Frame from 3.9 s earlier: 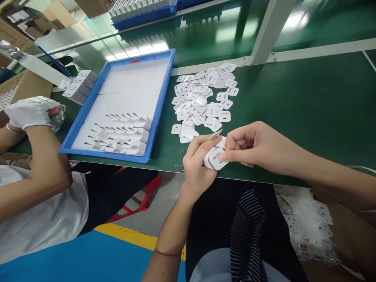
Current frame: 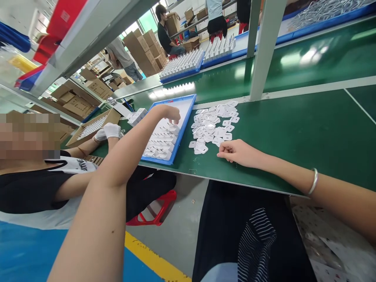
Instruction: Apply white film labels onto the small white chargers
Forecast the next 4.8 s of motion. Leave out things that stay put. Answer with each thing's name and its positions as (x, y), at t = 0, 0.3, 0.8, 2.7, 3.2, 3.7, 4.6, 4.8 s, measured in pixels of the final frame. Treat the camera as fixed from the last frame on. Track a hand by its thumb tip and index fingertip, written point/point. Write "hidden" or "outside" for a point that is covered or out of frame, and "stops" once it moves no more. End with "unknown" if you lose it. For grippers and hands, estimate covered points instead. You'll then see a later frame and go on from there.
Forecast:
small white charger: hidden hidden hidden outside (225, 146) (217, 155) (203, 153) (203, 154)
small white charger: hidden hidden hidden outside (225, 138) (221, 152) (214, 145) (213, 145)
left hand: (180, 124)/(178, 124) (180, 132)/(176, 130) (185, 108)/(182, 109) (212, 144)/(213, 144) (226, 159)/(226, 144) (218, 155)/(223, 142) (217, 153)/(214, 139) (217, 154)/(212, 139)
right hand: (217, 155)/(224, 158) (218, 156)/(224, 159) (230, 133)/(229, 131) outside (227, 155)/(217, 122) (214, 156)/(205, 125) (232, 138)/(227, 137) (226, 138)/(223, 138)

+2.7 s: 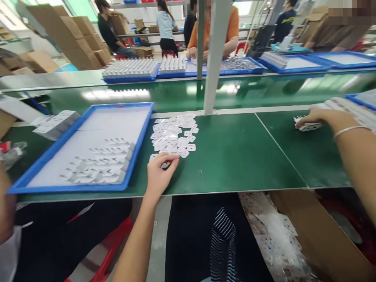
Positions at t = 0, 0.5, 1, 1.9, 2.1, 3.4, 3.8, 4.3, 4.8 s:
small white charger: (305, 125) (191, 160) (184, 171) (170, 171) (169, 172) (170, 171) stops
small white charger: (313, 125) (190, 152) (188, 167) (180, 160) stops
white film label: hidden hidden hidden (192, 155) (194, 156) (185, 157) (180, 161) stops
left hand: (178, 160)/(179, 159) (193, 173)/(192, 158) (185, 170)/(189, 156) (185, 168)/(180, 154) stops
right hand: (282, 118)/(297, 109) (193, 169)/(181, 136) (182, 172)/(170, 139) (196, 151)/(191, 151) (192, 152)/(188, 152) (185, 156)/(191, 157) (181, 162)/(188, 162) (180, 162)/(189, 156) (180, 161)/(190, 157)

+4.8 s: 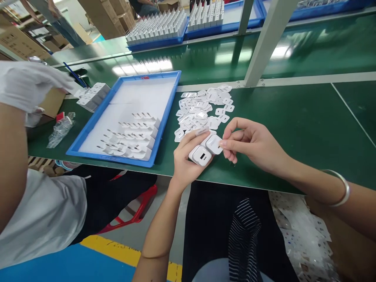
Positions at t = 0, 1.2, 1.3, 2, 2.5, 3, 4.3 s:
small white charger: (213, 143) (213, 143) (213, 144) (212, 148) (214, 151) (219, 155) (216, 146)
white film label: (214, 144) (214, 143) (214, 144) (213, 148) (214, 150) (220, 155) hidden
white film label: hidden hidden hidden hidden hidden (213, 137) (210, 156)
left hand: (216, 152)/(212, 135) (217, 152)/(213, 135) (218, 154)/(214, 136) (221, 160)/(216, 140) (222, 164)/(218, 141) (224, 167)/(223, 145) (219, 156)/(221, 142)
right hand: (217, 145)/(228, 141) (213, 145)/(230, 139) (212, 146)/(229, 138) (211, 147)/(220, 143) (208, 162)/(223, 147) (217, 139)/(223, 141) (209, 156)/(220, 159)

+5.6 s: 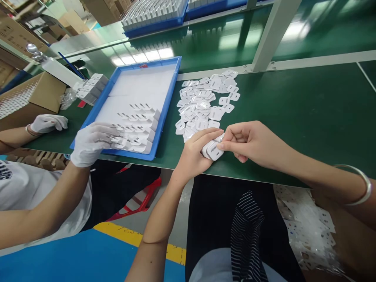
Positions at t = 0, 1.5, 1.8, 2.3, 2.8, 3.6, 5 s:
small white charger: (212, 150) (196, 142) (198, 143) (201, 144) (205, 143) (133, 88) hidden
small white charger: (222, 139) (215, 130) (217, 132) (217, 137) (218, 138) (139, 89) hidden
white film label: (215, 150) (197, 141) (200, 143) hidden hidden hidden hidden
left hand: (220, 148)/(227, 137) (215, 143)/(206, 124) (211, 145)/(207, 140) (208, 148)/(211, 142) (210, 144)/(208, 148) (145, 99)/(137, 89) (215, 126)/(216, 114)
right hand: (217, 147)/(230, 152) (227, 134)/(209, 125) (227, 135)/(208, 126) (228, 138)/(207, 131) (226, 142)/(209, 136) (201, 98)/(201, 97) (244, 116)/(243, 116)

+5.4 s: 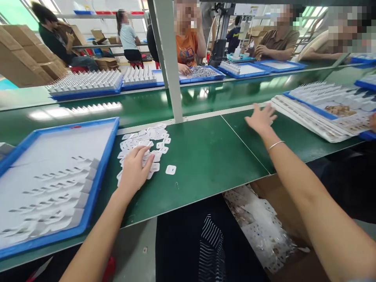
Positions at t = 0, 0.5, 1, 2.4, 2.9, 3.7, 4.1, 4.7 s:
small white charger: hidden (173, 158) (147, 161) (158, 167) (157, 169) (161, 169) (160, 169) (152, 171)
white film label: (171, 170) (171, 170) (173, 173) (158, 165) (158, 167) (160, 169) (160, 168) (153, 170)
left hand: (152, 156)/(152, 149) (173, 174)/(169, 153) (154, 163)/(147, 154) (166, 174)/(165, 159) (165, 174)/(164, 160) (168, 175)/(166, 160) (167, 175)/(166, 161) (163, 179)/(162, 164)
right hand: (243, 119)/(251, 109) (172, 163)/(173, 136) (172, 176)/(176, 170) (160, 162)/(165, 163) (159, 165)/(165, 165) (157, 166)/(170, 165) (158, 165)/(169, 166) (158, 158)/(165, 171)

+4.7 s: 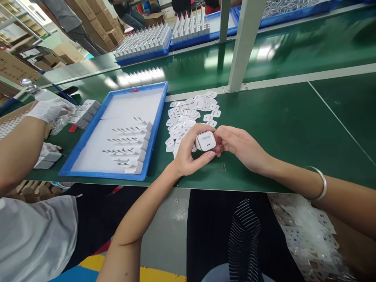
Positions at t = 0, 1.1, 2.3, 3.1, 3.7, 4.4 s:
small white charger: (205, 141) (89, 176) hidden hidden hidden hidden
small white charger: hidden hidden outside (179, 170) (184, 170) (195, 172)
white film label: hidden hidden hidden (205, 121) (205, 126) (201, 161)
left hand: (217, 154)/(217, 136) (111, 175)/(95, 165) unknown
right hand: (216, 127)/(218, 145) (213, 135)/(219, 147) outside (203, 119)/(206, 115) (203, 128)/(203, 129) (202, 160)/(199, 164)

